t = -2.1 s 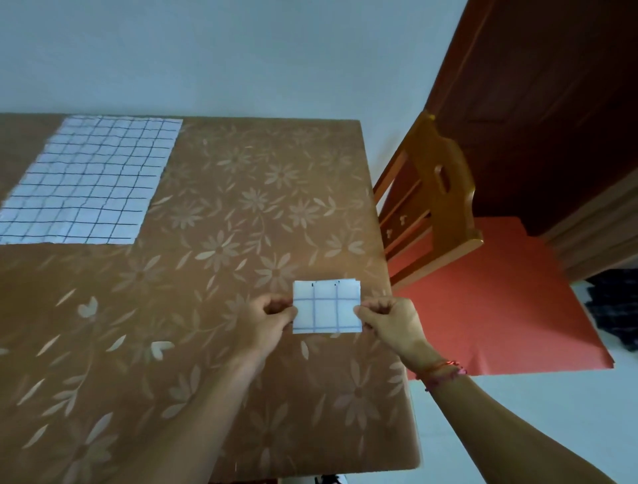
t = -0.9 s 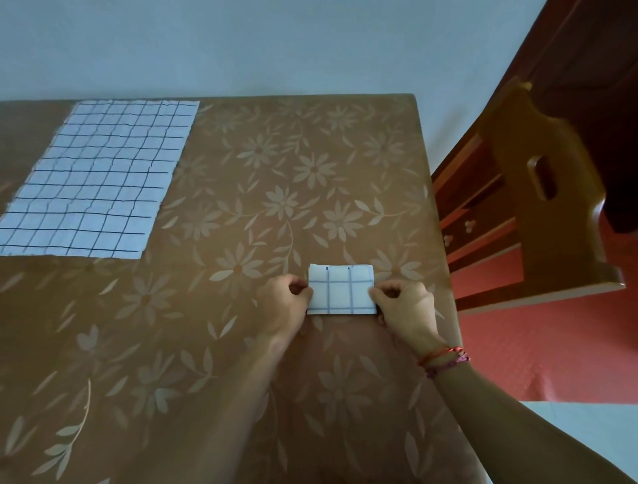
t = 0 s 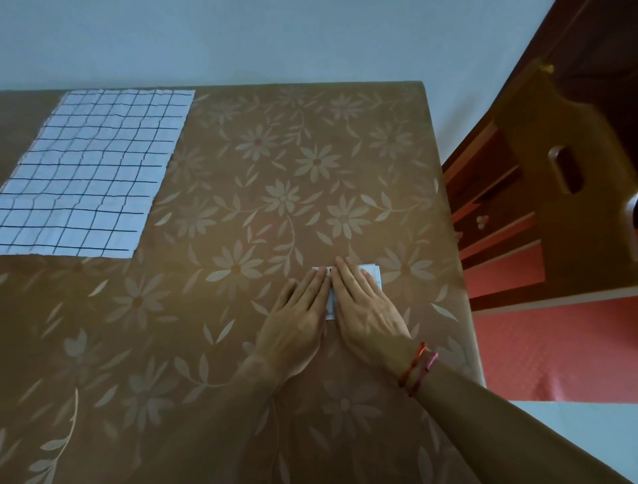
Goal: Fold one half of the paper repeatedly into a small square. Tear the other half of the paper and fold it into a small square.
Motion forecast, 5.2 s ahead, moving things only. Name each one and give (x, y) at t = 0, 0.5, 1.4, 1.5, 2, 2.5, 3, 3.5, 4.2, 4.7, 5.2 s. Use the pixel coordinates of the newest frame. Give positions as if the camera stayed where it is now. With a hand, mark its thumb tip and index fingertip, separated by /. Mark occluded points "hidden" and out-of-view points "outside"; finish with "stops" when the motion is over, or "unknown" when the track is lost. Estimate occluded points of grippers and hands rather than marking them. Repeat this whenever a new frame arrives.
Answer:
left hand: (322, 307)/(325, 278) (312, 307)/(313, 279) (307, 295)/(316, 288) (306, 296)/(318, 288) (305, 299)/(316, 287) (300, 304)/(300, 294) (209, 423)/(181, 348) outside unknown
right hand: (342, 300)/(339, 271) (375, 303)/(381, 270) (387, 287)/(384, 295) (388, 290)/(386, 294) (389, 292)/(373, 284) (385, 294)/(379, 277) (272, 362)/(287, 296) outside unknown

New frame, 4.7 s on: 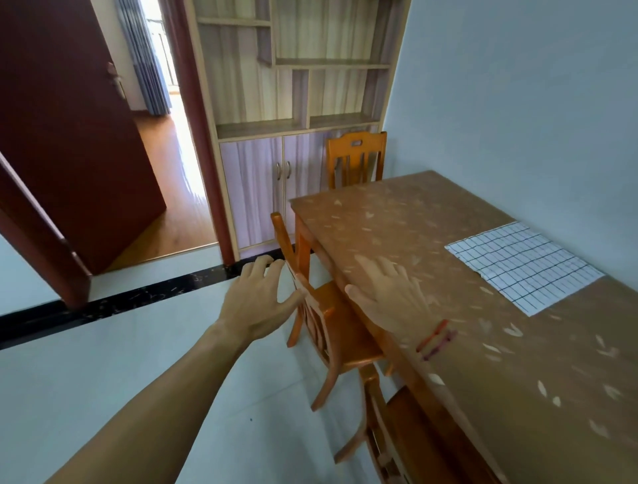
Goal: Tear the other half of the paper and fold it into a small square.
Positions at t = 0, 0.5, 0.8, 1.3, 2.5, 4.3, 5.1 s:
white grid paper sheet: (523, 264) (523, 264) (523, 264) (523, 264) (523, 264) (509, 259) (473, 256)
left hand: (306, 286)/(283, 262) (335, 228)/(323, 217) (376, 209)/(366, 196) (427, 218)/(430, 209) (467, 253)/(466, 247) (457, 243)/(460, 242) (422, 231)/(421, 232)
right hand: (349, 283)/(358, 253) (361, 230)/(374, 216) (407, 225)/(422, 212) (460, 239)/(486, 238) (487, 269)/(507, 272) (508, 285)/(514, 296) unknown

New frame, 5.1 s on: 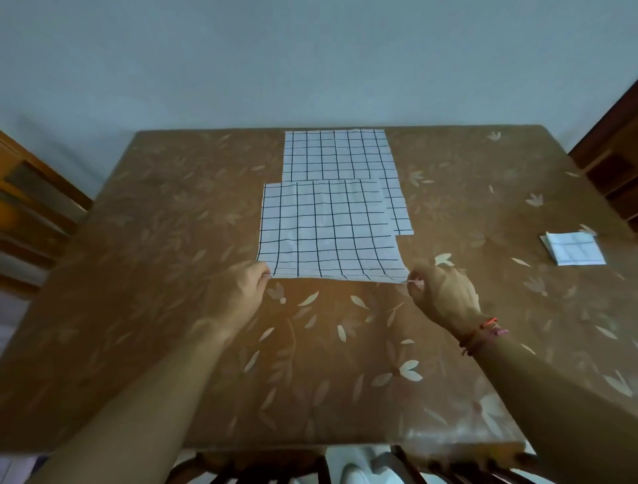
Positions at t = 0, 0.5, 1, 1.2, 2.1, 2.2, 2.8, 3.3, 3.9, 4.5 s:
white grid paper sheet: (328, 230) (333, 312) (331, 392) (332, 376) (331, 333) (331, 332) (325, 339) (326, 342) (329, 345) (326, 348)
left hand: (263, 277)/(265, 279) (241, 385)/(247, 390) (229, 389)/(235, 397) (237, 353)/(240, 357) (258, 308)/(242, 289) (256, 326)/(242, 317) (248, 350)/(235, 332) (251, 360)/(235, 329) (255, 366)/(254, 345) (303, 443)/(300, 403)

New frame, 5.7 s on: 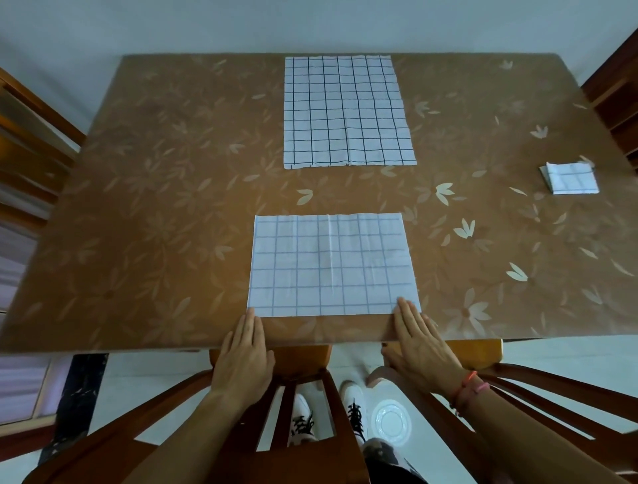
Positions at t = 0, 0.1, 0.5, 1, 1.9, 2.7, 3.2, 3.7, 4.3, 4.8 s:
white grid paper sheet: (332, 264) (332, 264) (332, 264) (333, 263) (340, 260) (351, 266) (339, 285) (342, 277) (337, 266) (335, 264)
left hand: (271, 346)/(255, 314) (272, 342)/(257, 311) (306, 330)/(301, 298) (329, 321)/(329, 292) (336, 325)/(327, 292) (349, 317)/(368, 292) (301, 338)/(318, 325) (297, 314)/(306, 309) (292, 270)/(293, 270) (284, 279)/(281, 256)
right hand: (384, 346)/(397, 302) (391, 345)/(408, 302) (393, 328)/(402, 313) (413, 285)/(417, 291) (414, 267)/(416, 271) (417, 293)/(422, 264) (405, 325)/(404, 316) (401, 313)/(402, 308) (380, 269)/(384, 272) (375, 260)/(382, 259)

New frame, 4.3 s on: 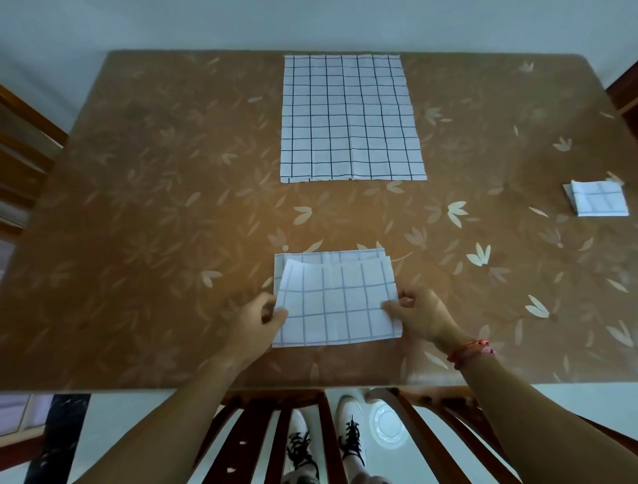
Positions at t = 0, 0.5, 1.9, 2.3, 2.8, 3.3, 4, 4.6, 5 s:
left hand: (286, 306)/(286, 306) (276, 314)/(274, 288) (326, 381)/(324, 338) (324, 384)/(320, 337) (312, 372)/(303, 335) (290, 380)/(280, 342) (328, 358)/(329, 322) stops
right hand: (384, 302)/(389, 305) (379, 290)/(386, 288) (323, 354)/(335, 317) (330, 368)/(333, 325) (332, 382)/(347, 336) (372, 375)/(390, 329) (399, 301)/(400, 313) (381, 287)/(390, 298) (379, 287)/(384, 288)

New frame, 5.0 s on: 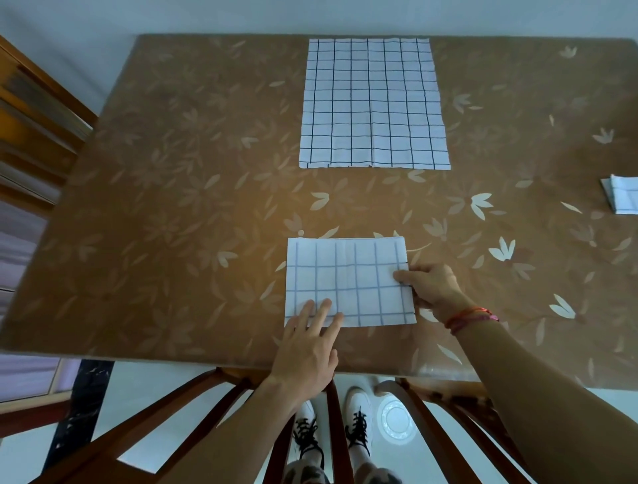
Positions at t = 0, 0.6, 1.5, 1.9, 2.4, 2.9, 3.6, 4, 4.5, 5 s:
white grid paper sheet: (349, 281) (354, 290) (357, 327) (357, 312) (359, 298) stops
left hand: (335, 343)/(341, 308) (361, 340)/(352, 298) (318, 355)/(321, 338) (313, 344)/(317, 336) (313, 309)/(312, 304) (314, 309)/(319, 284) (314, 305)/(312, 275) (315, 304)/(313, 272) (330, 320)/(335, 289) (349, 326)/(356, 298)
right hand: (394, 276)/(399, 277) (393, 317)/(397, 317) (397, 367)/(398, 358) (397, 331)/(400, 326) (399, 299)/(403, 302) (395, 286)/(402, 291) (320, 362)/(332, 317) (368, 362)/(389, 319) (386, 350)/(398, 322) (388, 277)/(378, 256)

